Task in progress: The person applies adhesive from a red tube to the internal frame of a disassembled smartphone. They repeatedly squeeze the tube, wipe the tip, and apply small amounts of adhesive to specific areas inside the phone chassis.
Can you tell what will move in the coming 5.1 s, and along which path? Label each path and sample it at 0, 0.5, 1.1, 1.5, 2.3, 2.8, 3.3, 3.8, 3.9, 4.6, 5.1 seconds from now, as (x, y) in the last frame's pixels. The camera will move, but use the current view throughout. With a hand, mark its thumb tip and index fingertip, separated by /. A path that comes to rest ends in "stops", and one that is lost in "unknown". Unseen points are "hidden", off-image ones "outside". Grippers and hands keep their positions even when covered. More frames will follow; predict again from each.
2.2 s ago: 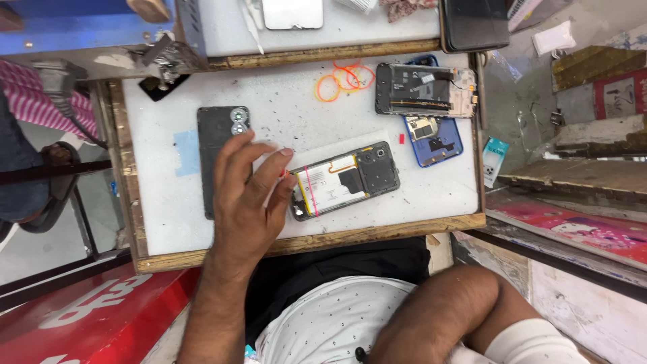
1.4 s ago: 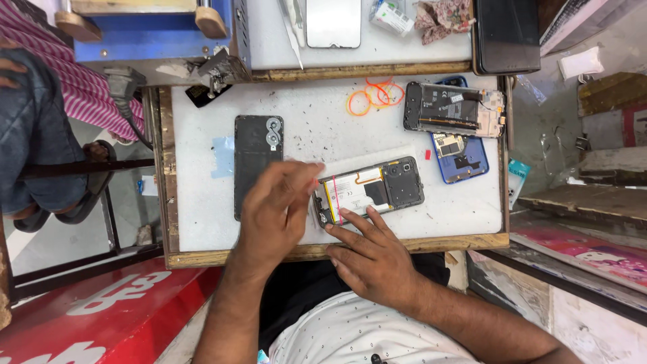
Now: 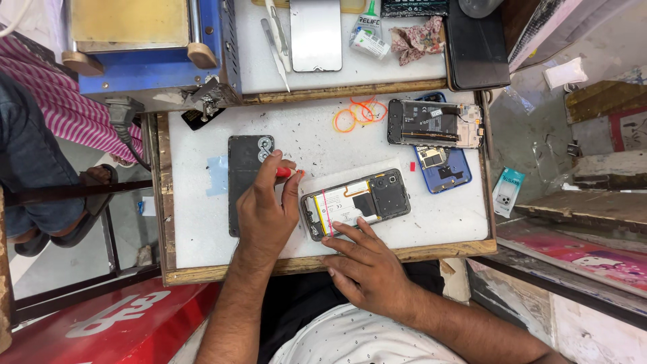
red precision screwdriver with orange tip: (285, 173) (280, 170) (263, 206) (267, 204) (266, 203) (266, 204) (266, 204) (279, 222) (281, 225) (307, 248) (287, 221)
left hand: (298, 175)/(276, 154) (293, 172)/(268, 153) (275, 205)/(234, 183) (280, 203)/(238, 181) (280, 201)/(239, 179) (280, 201)/(239, 181) (280, 202)/(238, 182) (294, 221)/(251, 196) (296, 225)/(252, 200) (325, 251)/(303, 244) (303, 220)/(272, 215)
right hand: (333, 272)/(325, 262) (335, 270)/(327, 261) (333, 269)/(326, 260) (333, 268)/(325, 259) (335, 267)/(327, 259) (333, 267)/(327, 259) (335, 266)/(328, 258) (329, 246)/(329, 225) (329, 245)/(328, 232) (328, 248)/(329, 240) (324, 244)/(320, 229)

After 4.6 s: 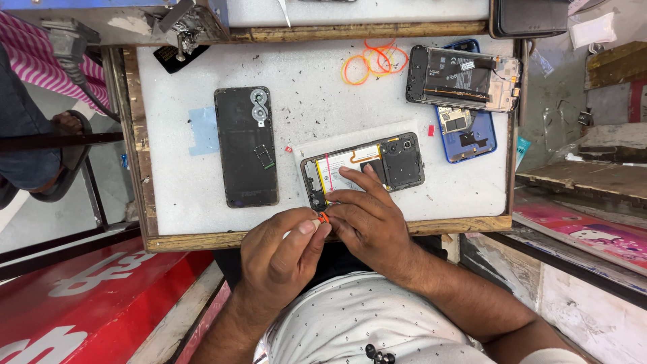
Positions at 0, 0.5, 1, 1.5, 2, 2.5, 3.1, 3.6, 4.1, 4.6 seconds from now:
red precision screwdriver with orange tip: (308, 225) (285, 193) (279, 188) (278, 188) (276, 196) (255, 208) (289, 226) (297, 227) (273, 198) (286, 195)
black phone back cover: (246, 147) (246, 147) (246, 147) (246, 147) (246, 147) (230, 129) (225, 131) stops
left hand: (328, 227)/(305, 223) (303, 191)/(268, 186) (297, 185)/(257, 174) (295, 185)/(252, 174) (289, 195)/(237, 163) (275, 204)/(216, 187) (312, 226)/(262, 215) (318, 221)/(274, 214) (296, 189)/(247, 190) (308, 190)/(272, 190)
right hand: (329, 222)/(331, 213) (324, 217)/(321, 201) (326, 217)/(321, 203) (327, 217)/(322, 203) (329, 219)/(329, 211) (326, 218)/(333, 215) (323, 217)/(328, 212) (327, 220)/(330, 206) (313, 224)/(313, 194) (312, 223)/(314, 193)

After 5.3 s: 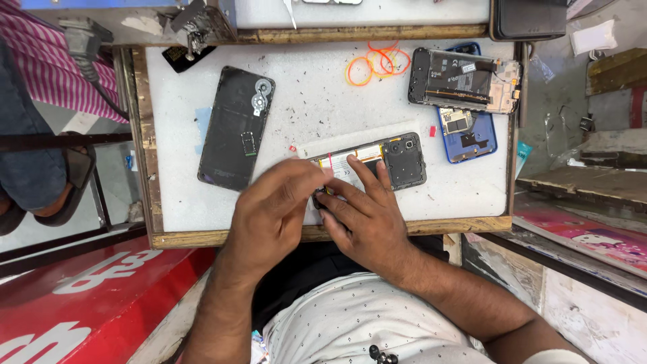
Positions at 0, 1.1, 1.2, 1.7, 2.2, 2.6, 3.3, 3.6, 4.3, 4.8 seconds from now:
red precision screwdriver with orange tip: hidden hidden hidden hidden (271, 133) (283, 131) (260, 182) (260, 177) (271, 175) (270, 177)
left hand: (310, 187)/(322, 165) (311, 188)/(323, 168) (315, 190)/(323, 167) (315, 190)/(321, 169) (294, 141)/(259, 105) (298, 137)/(265, 103) (276, 183)/(228, 153) (276, 178)/(229, 150) (285, 179)/(240, 148) (285, 180)/(240, 149)
right hand: (323, 213)/(317, 194) (325, 212)/(321, 192) (326, 211)/(323, 193) (324, 212)/(325, 195) (327, 210)/(322, 194) (327, 211)/(323, 196) (338, 203)/(328, 186) stops

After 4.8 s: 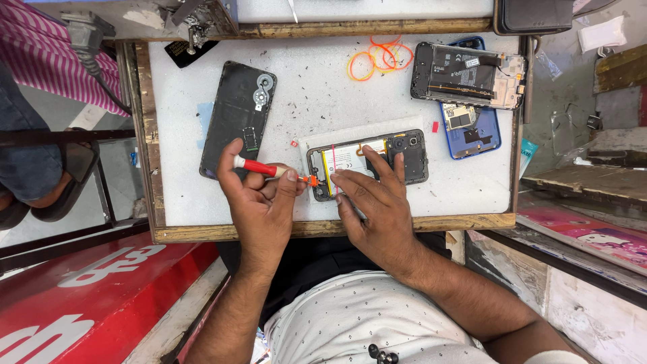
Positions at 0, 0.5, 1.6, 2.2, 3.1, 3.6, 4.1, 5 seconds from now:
red precision screwdriver with orange tip: (275, 171) (284, 188) (301, 208) (296, 195) (297, 195) (294, 196) (301, 201) hidden
left hand: (290, 174)/(245, 143) (302, 190)/(253, 160) (320, 208)/(277, 192) (314, 192)/(275, 190) (315, 192)/(278, 190) (313, 192)/(274, 191) (326, 196)/(318, 191) (324, 207)/(346, 186)
right hand: (342, 198)/(332, 178) (335, 203)/(337, 200) (338, 204)/(342, 201) (332, 206)/(339, 174) (331, 206)/(338, 179) (332, 205)/(336, 181) (340, 202)/(337, 179) (316, 129)/(315, 124)

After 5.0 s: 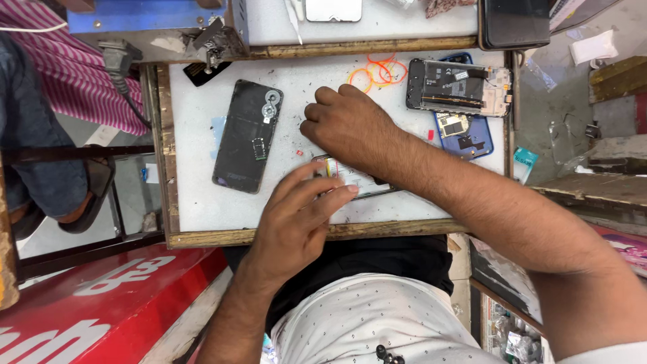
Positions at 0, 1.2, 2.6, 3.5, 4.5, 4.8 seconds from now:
red precision screwdriver with orange tip: hidden hidden hidden (342, 224) (306, 211) (310, 210)
left hand: (332, 209)/(352, 187) (336, 200)/(348, 184) (337, 195)/(334, 176) (359, 227)/(344, 223) (320, 212)/(293, 207) (321, 212)/(298, 205)
right hand: (325, 139)/(324, 134) (377, 196)/(379, 190) (353, 216)/(357, 208) (360, 215)/(361, 205) (353, 218)/(360, 196) (357, 213)/(359, 198)

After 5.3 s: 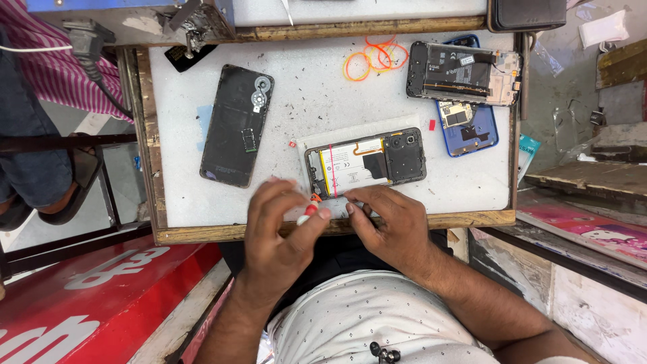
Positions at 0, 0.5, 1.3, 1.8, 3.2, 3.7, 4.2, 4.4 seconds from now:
red precision screwdriver with orange tip: (308, 211) (316, 220) (315, 201) hidden (311, 219) (320, 229) (278, 213) (284, 214)
left hand: (322, 219)/(328, 212) (322, 227)/(341, 221) (317, 216)/(334, 201) (321, 217)/(335, 204) (326, 222)/(292, 202) (339, 226)/(299, 222) (307, 208)/(270, 205) (305, 207)/(260, 207)
right hand: (350, 206)/(349, 193) (321, 154)/(316, 142) (297, 116)/(307, 110) (357, 209)/(356, 205) (344, 217)/(348, 207) (346, 219)/(351, 208) (338, 223)/(346, 192) (343, 211)/(341, 195)

